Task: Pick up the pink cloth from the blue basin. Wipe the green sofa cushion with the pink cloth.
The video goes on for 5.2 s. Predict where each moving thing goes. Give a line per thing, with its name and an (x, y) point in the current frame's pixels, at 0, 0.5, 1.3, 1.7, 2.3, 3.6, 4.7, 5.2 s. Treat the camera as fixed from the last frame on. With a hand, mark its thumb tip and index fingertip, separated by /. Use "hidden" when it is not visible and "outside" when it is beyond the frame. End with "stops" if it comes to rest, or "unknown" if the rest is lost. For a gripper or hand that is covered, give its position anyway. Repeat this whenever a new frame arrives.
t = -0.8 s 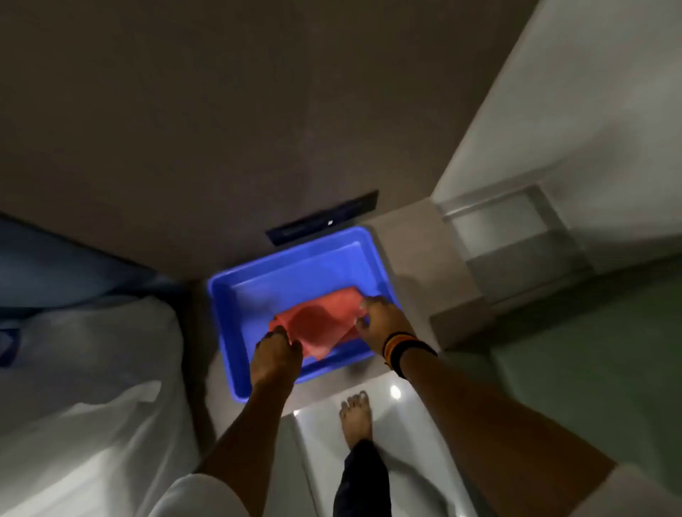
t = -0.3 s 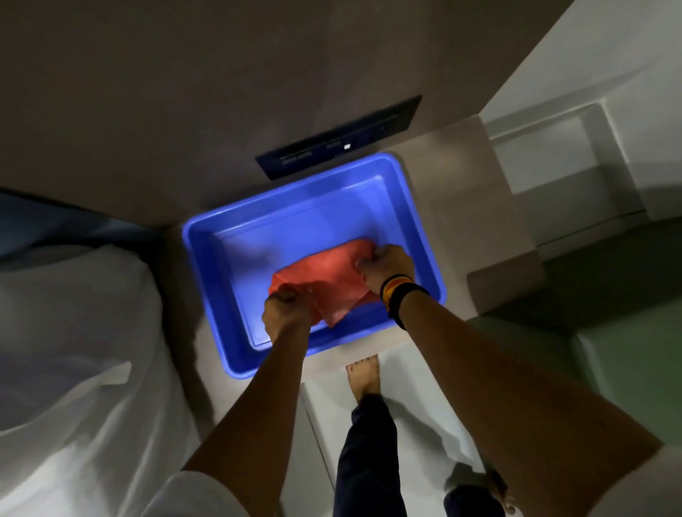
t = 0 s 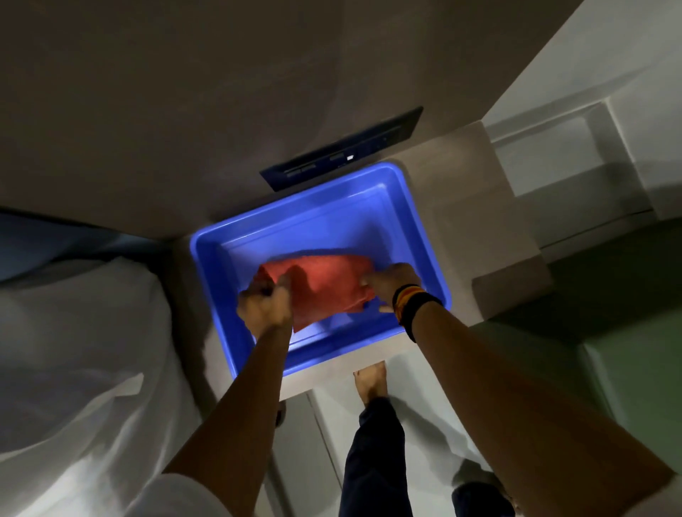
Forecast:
pink cloth: (320, 286) (338, 280) outside outside outside outside outside outside
left hand: (289, 273)/(283, 287) (301, 276)/(291, 266) outside outside outside outside outside outside
right hand: (359, 279)/(367, 284) (357, 285)/(364, 280) outside outside outside outside outside outside

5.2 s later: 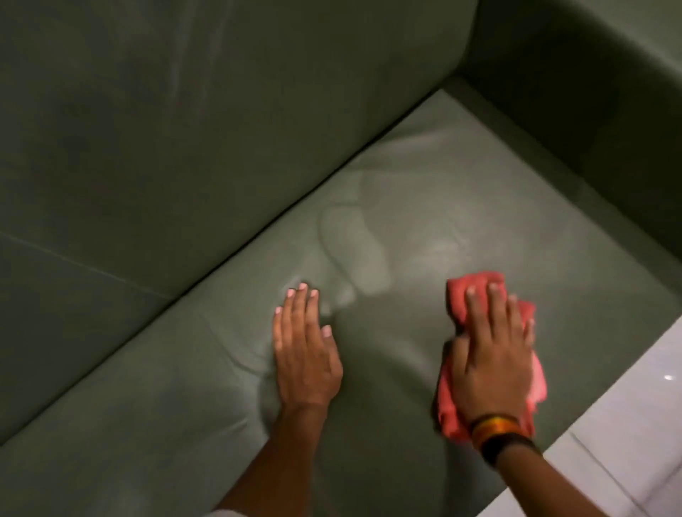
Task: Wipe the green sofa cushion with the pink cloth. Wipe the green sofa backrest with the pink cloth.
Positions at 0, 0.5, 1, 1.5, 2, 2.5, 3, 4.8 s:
pink cloth: (490, 357) (242, 444) outside outside (157, 254) outside outside hidden
left hand: (322, 327)/(308, 292) outside outside outside outside outside outside outside
right hand: (463, 342)/(474, 293) (293, 413)/(328, 359) outside outside (200, 219)/(246, 211) (7, 468)/(19, 423) outside unknown

